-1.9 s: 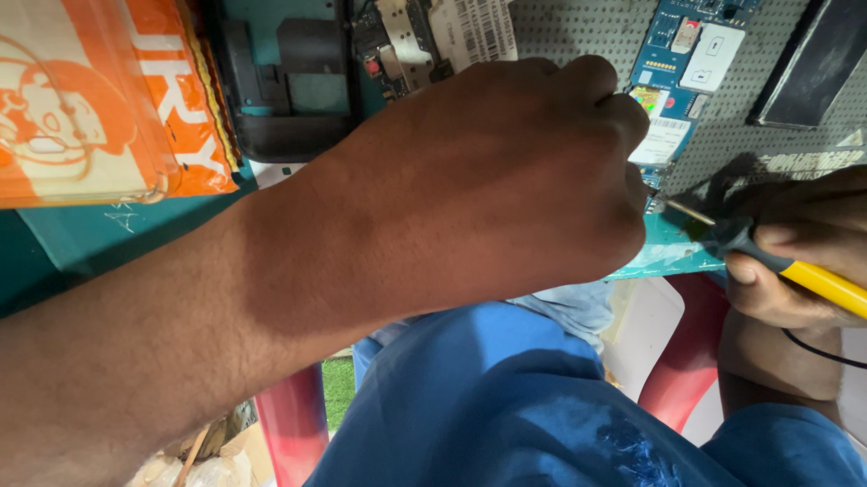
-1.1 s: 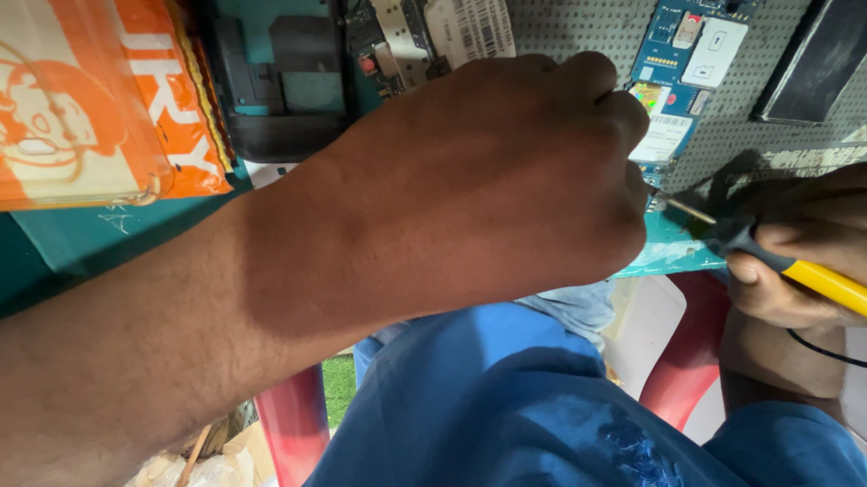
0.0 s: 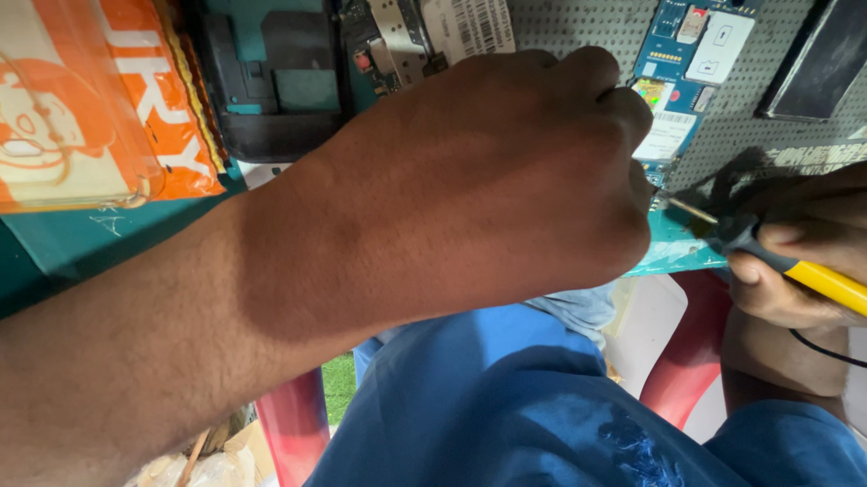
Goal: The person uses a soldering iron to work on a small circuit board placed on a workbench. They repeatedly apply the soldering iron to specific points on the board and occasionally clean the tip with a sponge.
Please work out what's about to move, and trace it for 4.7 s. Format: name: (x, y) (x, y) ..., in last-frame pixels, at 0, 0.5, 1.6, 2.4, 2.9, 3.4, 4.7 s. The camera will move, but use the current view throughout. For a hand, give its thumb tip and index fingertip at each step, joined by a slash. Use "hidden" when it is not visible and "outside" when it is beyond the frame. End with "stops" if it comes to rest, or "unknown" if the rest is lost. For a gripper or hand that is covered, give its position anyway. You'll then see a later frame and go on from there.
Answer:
yellow-handled soldering iron: (768, 252) (775, 257) (866, 217) (859, 217) (860, 218) (861, 221) outside
left hand: (558, 210)/(542, 205) (553, 206)/(539, 204) (551, 198)/(545, 181) (551, 192)/(541, 179) (554, 186)/(540, 180) (558, 186)/(545, 174) (544, 192)/(535, 178)
right hand: (722, 256)/(774, 232) (727, 265)/(765, 241) (847, 239)/(849, 229) (859, 236)/(865, 228) (858, 238)/outside (849, 236)/(863, 229) (846, 250)/(834, 238)

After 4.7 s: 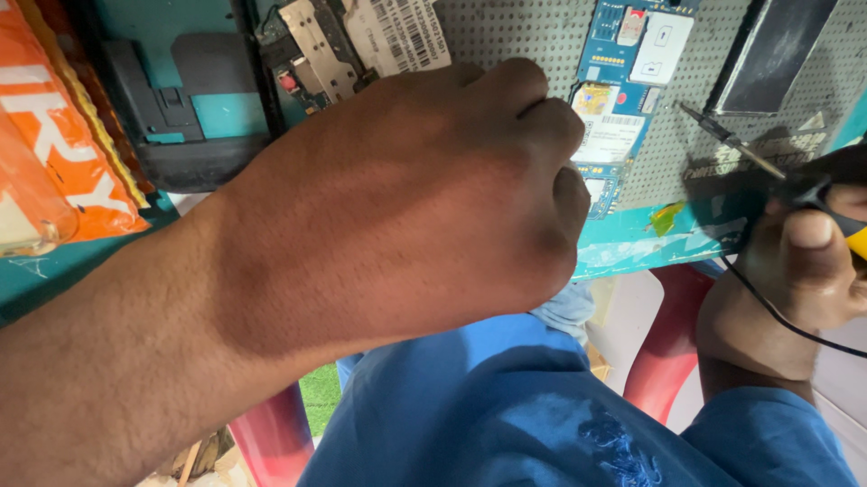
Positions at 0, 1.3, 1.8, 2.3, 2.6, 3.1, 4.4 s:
yellow-handled soldering iron: (814, 199) (721, 254) (717, 256) (718, 255) (716, 254) (717, 255) (735, 283)
left hand: (481, 207)/(469, 195) (488, 218)/(470, 210) (486, 223)/(465, 214) (481, 221)/(457, 216) (483, 220)/(455, 223) (488, 220)/(461, 221) (478, 234)/(461, 197)
right hand: (796, 241)/(787, 228) (677, 265)/(713, 239) (672, 269)/(716, 244) (675, 267)/(718, 245) (674, 265)/(720, 242) (680, 274)/(726, 247) (668, 299)/(699, 274)

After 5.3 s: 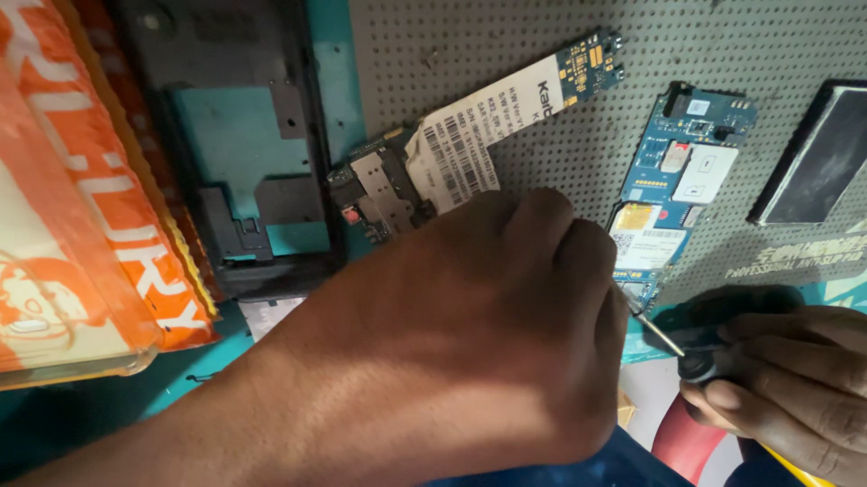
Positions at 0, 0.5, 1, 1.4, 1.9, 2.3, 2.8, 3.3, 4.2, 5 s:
yellow-handled soldering iron: (707, 376) (718, 383) (788, 434) outside (569, 424) (567, 436) (564, 413) (568, 403) (566, 402) (562, 397)
thin metal scraping blade: hidden hidden hidden hidden hidden hidden hidden (774, 475) (695, 430) (701, 440)
left hand: (520, 353)/(502, 305) (545, 329)/(526, 296) (646, 471)/(617, 429) outside (576, 465)/(582, 425) (570, 476)/(562, 437) (569, 451)/(561, 407) (572, 453)/(554, 398) (571, 457)/(550, 398) (568, 447)/(548, 394)
right hand: (703, 415)/(706, 395) (717, 404)/(737, 392) (744, 418)/(777, 464) outside outside outside outside (785, 481)/outside (729, 441)/(754, 446) (735, 445)/(760, 461)

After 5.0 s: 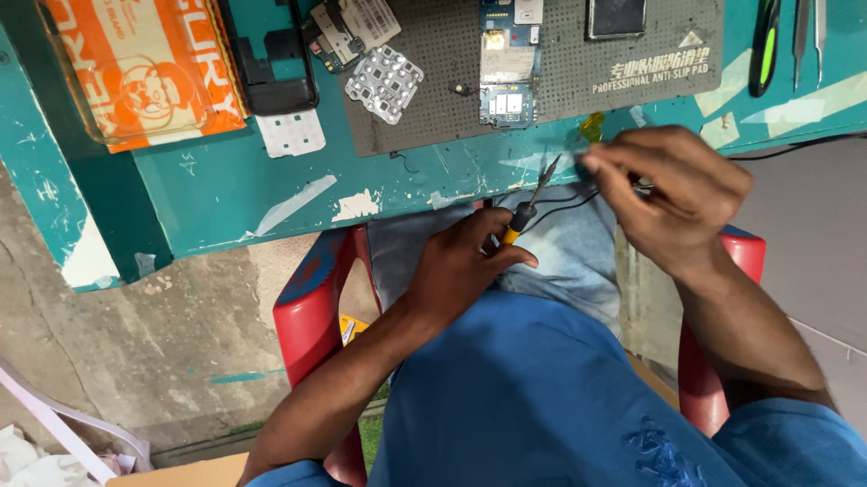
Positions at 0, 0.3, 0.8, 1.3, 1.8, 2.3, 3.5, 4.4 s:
thin metal scraping blade: (578, 154) (576, 151) (579, 172) (597, 147) (580, 130) (586, 129) (579, 163) (610, 137)
left hand: (533, 261)/(509, 222) (533, 262)/(509, 224) (530, 252)/(513, 218) (514, 248)/(516, 234) (502, 246)/(516, 234) (500, 247)/(522, 229) (522, 247)/(513, 235) (529, 249)/(504, 231)

